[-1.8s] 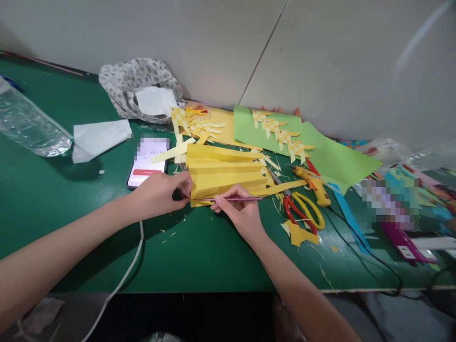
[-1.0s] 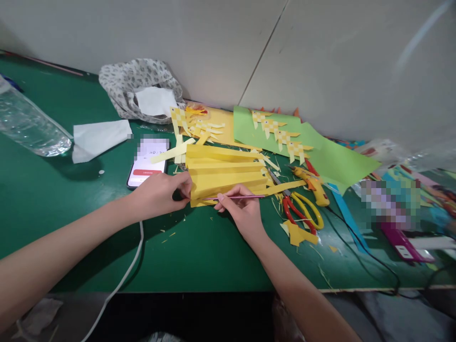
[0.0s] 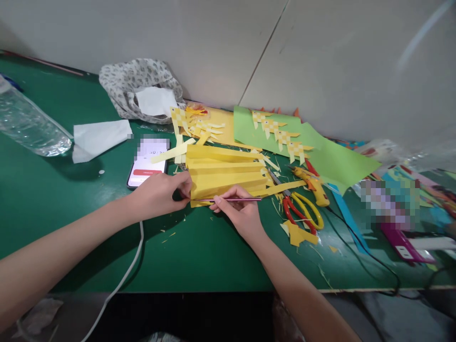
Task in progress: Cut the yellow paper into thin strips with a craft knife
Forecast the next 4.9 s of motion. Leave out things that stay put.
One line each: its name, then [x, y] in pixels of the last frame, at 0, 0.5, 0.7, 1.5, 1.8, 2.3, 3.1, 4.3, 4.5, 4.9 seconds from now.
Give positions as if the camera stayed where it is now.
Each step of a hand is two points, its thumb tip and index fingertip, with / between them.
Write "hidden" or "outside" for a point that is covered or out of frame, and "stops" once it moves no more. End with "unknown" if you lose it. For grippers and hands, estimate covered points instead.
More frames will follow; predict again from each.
pleated yellow paper sheet: [227, 174] [228, 175] [229, 177] [227, 176] [227, 177] [225, 171] [230, 181] [229, 189] [230, 189] [228, 185]
pink craft knife: [231, 199] [246, 194] [258, 192] [269, 190] [282, 189] [283, 204] [226, 222] [220, 229] [219, 233] [227, 229]
thin yellow paper strip: hidden hidden hidden hidden hidden hidden [203, 210] [194, 215] [193, 217] [199, 225]
left hand: [184, 199]/[183, 193] [184, 198]/[183, 194] [184, 198]/[182, 194] [185, 198]/[182, 194] [185, 198]/[182, 194] [185, 195]/[181, 191] [193, 199]/[185, 194] [204, 198]/[190, 192] [203, 200]/[189, 192] [204, 195]/[187, 190]
right hand: [214, 197]/[223, 202] [230, 191]/[237, 196] [244, 189]/[251, 194] [250, 188]/[256, 193] [268, 185]/[274, 191] [263, 196]/[254, 191] [219, 215]/[216, 224] [213, 225]/[210, 231] [212, 228]/[209, 233] [219, 226]/[215, 232]

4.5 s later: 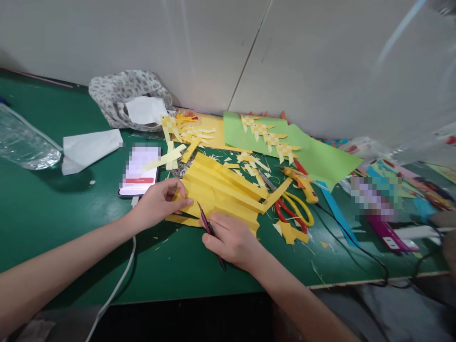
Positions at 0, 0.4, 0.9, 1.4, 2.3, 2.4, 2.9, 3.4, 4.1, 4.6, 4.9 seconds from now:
pleated yellow paper sheet: [220, 192] [218, 188] [212, 185] [211, 190] [206, 189] [206, 190] [205, 194] stops
pink craft knife: [212, 236] [219, 232] [240, 225] [238, 245] [259, 216] [262, 217] [261, 219] [259, 219] [261, 217] [254, 216] [253, 216]
thin yellow paper strip: [185, 221] [192, 229] [203, 217] hidden hidden hidden hidden hidden hidden hidden hidden
left hand: [194, 204]/[181, 197] [195, 199]/[179, 195] [187, 196]/[175, 188] [204, 215]/[209, 199] [207, 207]/[208, 200] [207, 209]/[209, 202] [210, 220]/[212, 206] [208, 214]/[210, 201] [205, 207]/[208, 203] [207, 211]/[207, 204] [206, 211]/[207, 203]
right hand: [204, 231]/[202, 236] [211, 229]/[208, 236] [236, 225]/[228, 234] [231, 242]/[229, 252] [238, 208]/[236, 215] [239, 206]/[237, 215] [240, 218]/[243, 213] [236, 221]/[236, 216] [240, 215]/[242, 215] [235, 216]/[240, 216] [235, 215]/[239, 215]

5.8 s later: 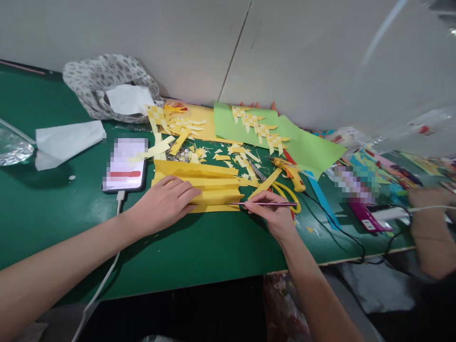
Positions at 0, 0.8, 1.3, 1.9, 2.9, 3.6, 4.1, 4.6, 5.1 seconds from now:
pink craft knife: [264, 204] [240, 204] [255, 204] [253, 203] [247, 204] [240, 205] [257, 204] stops
left hand: [195, 203]/[197, 194] [196, 202]/[197, 194] [196, 203]/[198, 194] [195, 203]/[197, 194] [195, 202]/[196, 194] [194, 202]/[197, 194] [195, 202]/[196, 194] [193, 200]/[195, 191] [224, 242]/[229, 223]
right hand: [245, 204]/[250, 204] [221, 205]/[227, 206] [237, 204]/[243, 204] [235, 204]/[240, 204] [228, 204]/[234, 205] [221, 205]/[227, 207] [238, 203]/[243, 204] stops

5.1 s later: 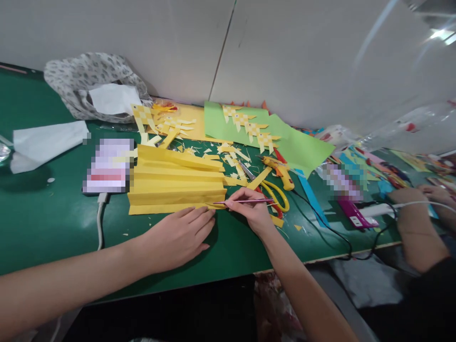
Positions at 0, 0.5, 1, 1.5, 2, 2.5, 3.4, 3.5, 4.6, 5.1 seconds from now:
pleated yellow paper sheet: [177, 181] [178, 181] [178, 181] [179, 181] [179, 181] [178, 181] [179, 180] [179, 181] [190, 163] [183, 167]
pink craft knife: [242, 202] [242, 200] [246, 200] [255, 199] [264, 199] [243, 199] [256, 200] [259, 199] [254, 187] [233, 193]
thin yellow paper strip: hidden hidden hidden hidden hidden hidden hidden hidden [175, 179] [165, 172]
left hand: [209, 243]/[214, 223] [211, 236]/[214, 218] [210, 236]/[214, 219] [210, 236]/[214, 219] [210, 237]/[214, 219] [210, 236]/[214, 219] [209, 236]/[214, 219] [209, 236]/[214, 219] [208, 233]/[217, 233] [210, 204]/[208, 207]
right hand: [225, 203]/[230, 204] [225, 201]/[230, 202] [230, 201]/[234, 202] [236, 200]/[242, 201] [244, 198]/[251, 200] [225, 200]/[230, 202] [237, 198]/[242, 201] [239, 198]/[244, 200] [232, 181]/[236, 183] [210, 193]/[220, 189]

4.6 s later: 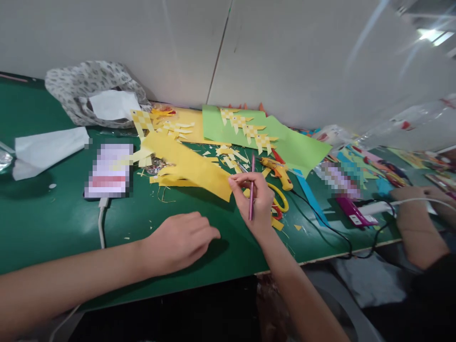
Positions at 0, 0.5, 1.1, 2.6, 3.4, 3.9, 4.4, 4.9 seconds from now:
pleated yellow paper sheet: [189, 165] [182, 170] [180, 171] [193, 170] [241, 132] [196, 180] [195, 182] [201, 187]
pink craft knife: [252, 188] [232, 194] [235, 196] [244, 195] [271, 190] [257, 187] [242, 200] [223, 208]
thin yellow paper strip: [175, 181] [164, 176] [168, 188] [191, 193] [207, 184] hidden hidden hidden
left hand: [208, 235]/[217, 234] [210, 205]/[208, 209] [212, 212]/[207, 213] [199, 184]/[194, 198] [183, 156]/[198, 175] [157, 164]/[172, 170] [171, 198]/[166, 178] [170, 206]/[165, 185]
right hand: [231, 182]/[234, 184] [209, 195]/[219, 191] [213, 194]/[223, 195] [222, 190]/[234, 194] [252, 179]/[266, 182] [240, 188]/[247, 184] [226, 194]/[227, 191] [212, 207]/[205, 205]

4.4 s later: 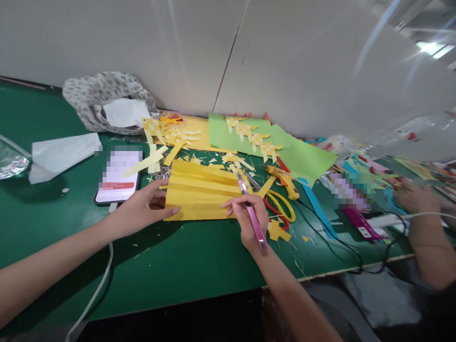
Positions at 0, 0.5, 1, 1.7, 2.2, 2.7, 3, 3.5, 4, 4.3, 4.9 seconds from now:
pleated yellow paper sheet: [204, 191] [208, 195] [208, 195] [206, 192] [210, 195] [211, 197] [211, 197] [208, 198] stops
pink craft knife: [251, 211] [231, 218] [234, 220] [213, 222] [210, 230] [230, 233] [254, 231] [263, 214] [212, 210] [213, 209] [238, 205]
left hand: [180, 206]/[174, 185] [178, 214]/[173, 192] [174, 220]/[175, 190] [173, 214]/[171, 184] [174, 213]/[184, 207] [169, 218]/[185, 218] [168, 217]/[183, 217] [176, 214]/[181, 204] [171, 218]/[179, 210] stops
right hand: [235, 204]/[236, 201] [220, 217]/[214, 214] [210, 215]/[210, 222] [204, 213]/[197, 213] [201, 217]/[199, 220] [222, 220]/[219, 222] [251, 219]/[242, 220] [236, 206]/[227, 211] [191, 210]/[198, 214] [193, 207]/[198, 214] [220, 203]/[225, 208]

